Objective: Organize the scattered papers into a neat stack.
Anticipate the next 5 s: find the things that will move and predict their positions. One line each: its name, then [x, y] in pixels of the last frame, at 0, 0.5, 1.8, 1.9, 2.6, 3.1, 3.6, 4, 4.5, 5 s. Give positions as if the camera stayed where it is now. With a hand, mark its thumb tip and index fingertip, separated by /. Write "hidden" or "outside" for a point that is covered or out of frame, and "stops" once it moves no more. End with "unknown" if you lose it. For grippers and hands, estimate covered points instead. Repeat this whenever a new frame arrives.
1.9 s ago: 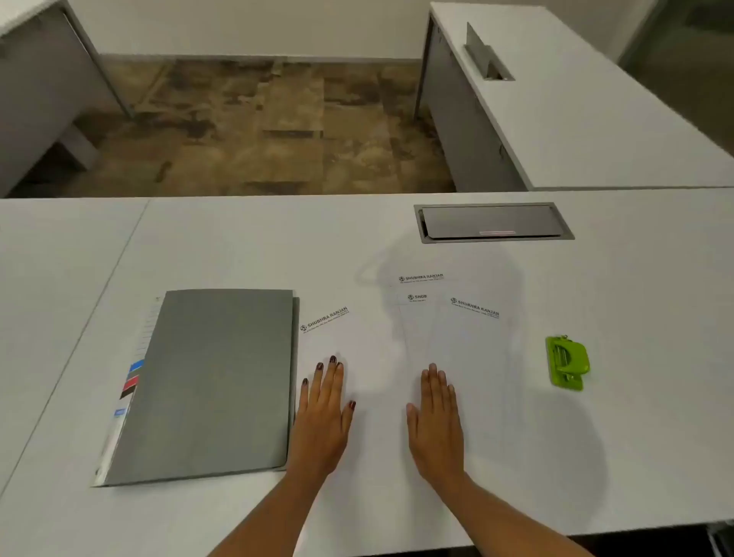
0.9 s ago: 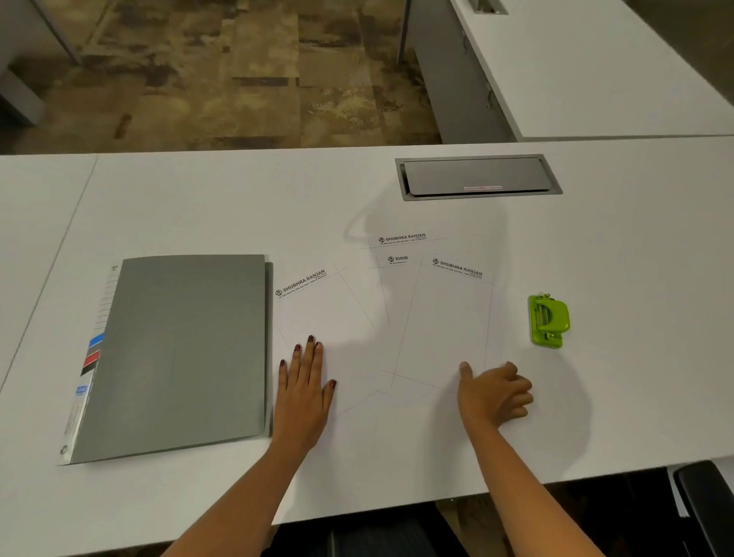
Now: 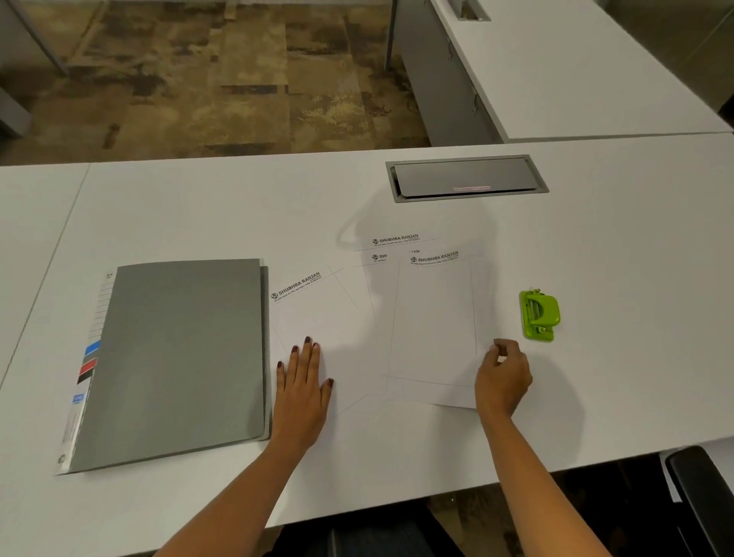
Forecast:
white letterhead sheet: [436, 322] [392, 306] [323, 349] [323, 349] [298, 439] [316, 439] hidden hidden hidden hidden
white letterhead sheet: [384, 308] hidden [419, 317] [422, 310] [330, 334] [324, 345] [329, 349] [329, 348] [330, 351] hidden
white letterhead sheet: [407, 245] [407, 245] [407, 245] [407, 245] [407, 245] [407, 245] [417, 297] [422, 294] [411, 236] [327, 330]
left hand: [327, 378]/[310, 345] [301, 311]/[322, 306] [286, 350]/[283, 336] [284, 349]/[283, 337] [251, 342]/[280, 348] [285, 362]/[279, 349] [283, 364]/[283, 348] [283, 362]/[284, 347] [286, 360]/[285, 347] [262, 350]/[277, 351]
right hand: [499, 348]/[494, 343] [462, 333]/[458, 327] [472, 333]/[485, 325] [485, 317]/[493, 307] [393, 333]/[399, 332] [381, 346]/[392, 341] [442, 338]/[481, 333] [444, 335]/[474, 327] [458, 277]/[466, 276] [391, 346]/[401, 342]

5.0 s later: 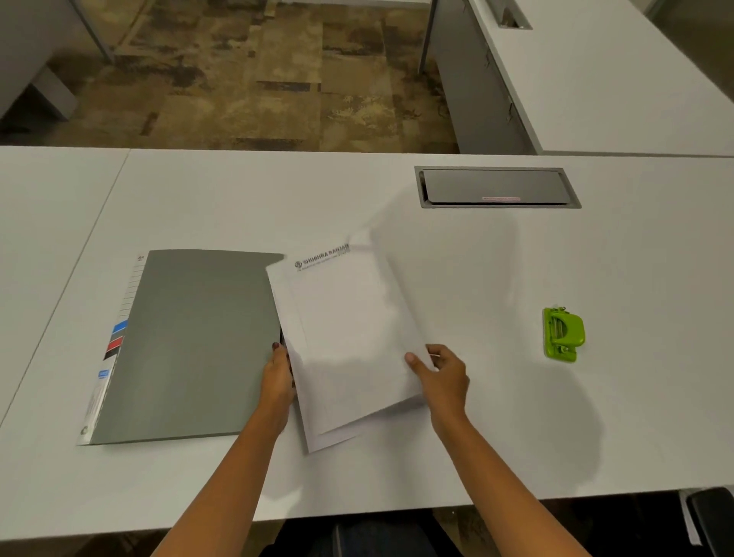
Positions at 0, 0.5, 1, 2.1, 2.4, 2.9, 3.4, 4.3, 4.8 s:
white letterhead sheet: [347, 331] [343, 342] [293, 332] [301, 352] [316, 372] hidden hidden hidden hidden
white letterhead sheet: hidden hidden [378, 335] [411, 289] [410, 272] [348, 358] [352, 352] [370, 301] [373, 303]
left hand: [280, 344]/[294, 346] [299, 359]/[294, 340] [241, 354]/[237, 336] [251, 366]/[248, 351] [271, 370]/[268, 354] [271, 363]/[275, 356] [297, 369]/[292, 349] [294, 290]/[290, 271] [319, 299]/[298, 270]
right hand: [408, 352]/[418, 349] [417, 357]/[427, 353] [395, 356]/[415, 344] [447, 311]/[452, 306] [448, 307]/[452, 300] [397, 373]/[405, 368] [399, 376]/[408, 367] [406, 308]/[450, 278] [411, 312]/[440, 287]

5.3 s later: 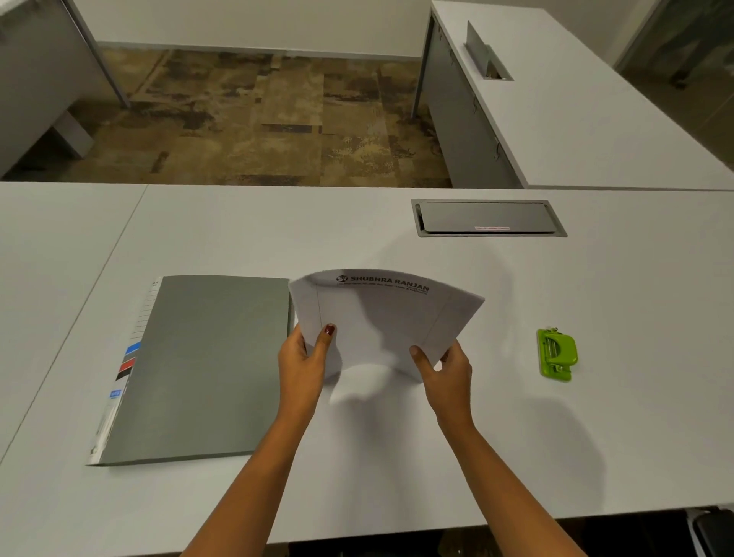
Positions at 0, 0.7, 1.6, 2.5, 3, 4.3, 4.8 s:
white letterhead sheet: [378, 322] [355, 291] [390, 333] [382, 332] [372, 328] [389, 312] [380, 285]
left hand: [330, 327]/[323, 314] [321, 323]/[313, 339] [315, 331]/[311, 318] [308, 331]/[304, 321] [311, 293]/[334, 285] [333, 312]/[326, 304] [343, 325]/[333, 335]
right hand: [411, 347]/[429, 326] [414, 348]/[418, 328] [451, 343]/[457, 324] [446, 348]/[473, 331] [414, 320]/[407, 306] [459, 349]/[486, 334] [429, 359]/[437, 344]

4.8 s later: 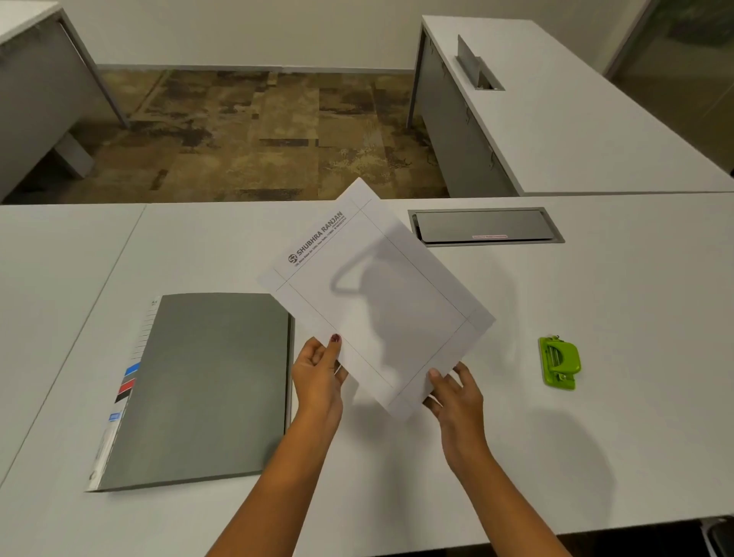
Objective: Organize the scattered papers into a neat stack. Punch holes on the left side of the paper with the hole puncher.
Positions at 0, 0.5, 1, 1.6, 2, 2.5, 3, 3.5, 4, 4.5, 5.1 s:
white letterhead sheet: [378, 299] [382, 336] [389, 366] [385, 347] [383, 341] [380, 330] [373, 316] [377, 320] [373, 316] stops
green hole punch: [559, 362] [559, 362] [559, 362] [559, 362] [555, 358] [526, 373] [437, 379] [435, 367] [424, 368] stops
left hand: [342, 341]/[332, 351] [300, 341]/[302, 325] [327, 370]/[328, 360] [337, 364]/[335, 348] [339, 359]/[337, 345] [334, 351]/[332, 341] [330, 345]/[325, 336] [332, 351]/[325, 338] stops
right hand: [430, 372]/[437, 357] [457, 368]/[460, 352] [467, 366]/[465, 353] [562, 370]/[588, 353] [565, 367]/[580, 368] [523, 370]/[534, 370] [435, 383]/[432, 371] [431, 370]/[435, 354] [423, 371]/[422, 353] [423, 371]/[423, 354] [420, 390]/[424, 361]

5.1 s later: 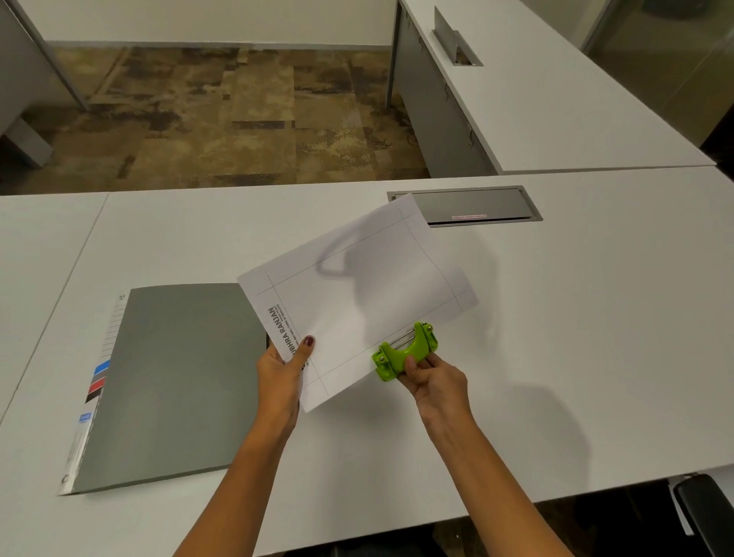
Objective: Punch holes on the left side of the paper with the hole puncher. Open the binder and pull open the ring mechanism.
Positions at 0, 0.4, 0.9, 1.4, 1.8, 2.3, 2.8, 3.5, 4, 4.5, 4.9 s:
white letterhead sheet: [356, 299] [353, 301] [342, 308] [341, 310] [354, 316] [367, 340] [369, 328] [384, 359] [377, 369] stops
green hole punch: [405, 351] [406, 355] [474, 358] [493, 367] stops
left hand: [309, 341]/[300, 327] [307, 338]/[302, 327] [299, 341]/[295, 334] [296, 343]/[295, 336] [302, 343]/[299, 332] [320, 331]/[318, 324] [297, 310]/[257, 275] [329, 357]/[324, 352] [321, 365]/[311, 351] [227, 436]/[234, 392] [189, 480]/[185, 418]
right hand: [401, 373]/[405, 344] [410, 356]/[403, 337] [473, 361]/[478, 341] [492, 360]/[498, 349] [483, 321]/[487, 311] [409, 310]/[422, 265] [423, 306]/[420, 300] [425, 339]/[424, 334] [434, 347]/[444, 335] [307, 394]/[305, 382] [265, 417]/[262, 408]

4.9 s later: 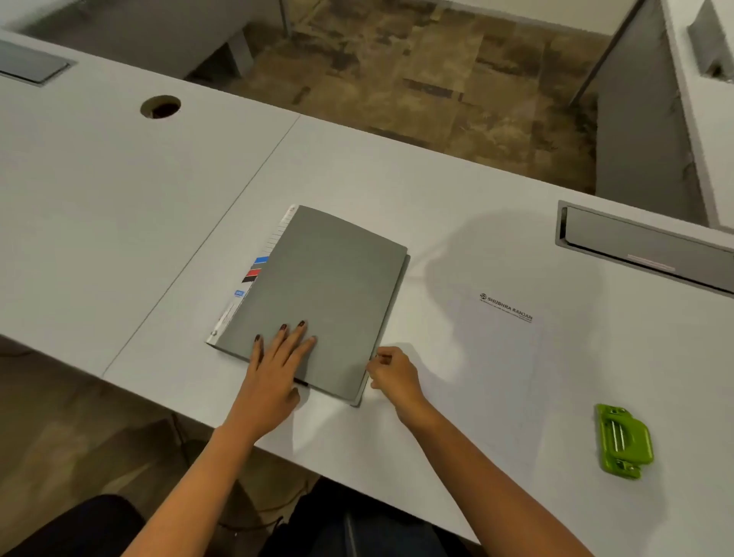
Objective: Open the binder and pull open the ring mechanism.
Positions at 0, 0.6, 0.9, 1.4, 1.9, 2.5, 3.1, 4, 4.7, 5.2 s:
grey ring binder: [315, 301] [316, 279] [325, 291] [285, 290] [279, 298] [282, 295] [280, 294] [278, 290] stops
left hand: [296, 385]/[312, 334] [301, 338]/[303, 298] [264, 322]/[256, 284] [172, 342]/[182, 347] [212, 353]/[209, 335] [309, 337]/[288, 300] [312, 340]/[286, 300] stops
right hand: [373, 367]/[371, 357] [409, 337]/[392, 325] [373, 340]/[355, 323] [359, 359]/[330, 329] [356, 358]/[333, 331] [352, 353]/[332, 331] [321, 304]/[313, 297] [299, 289]/[310, 291] [297, 275]/[310, 282] [300, 280]/[310, 279]

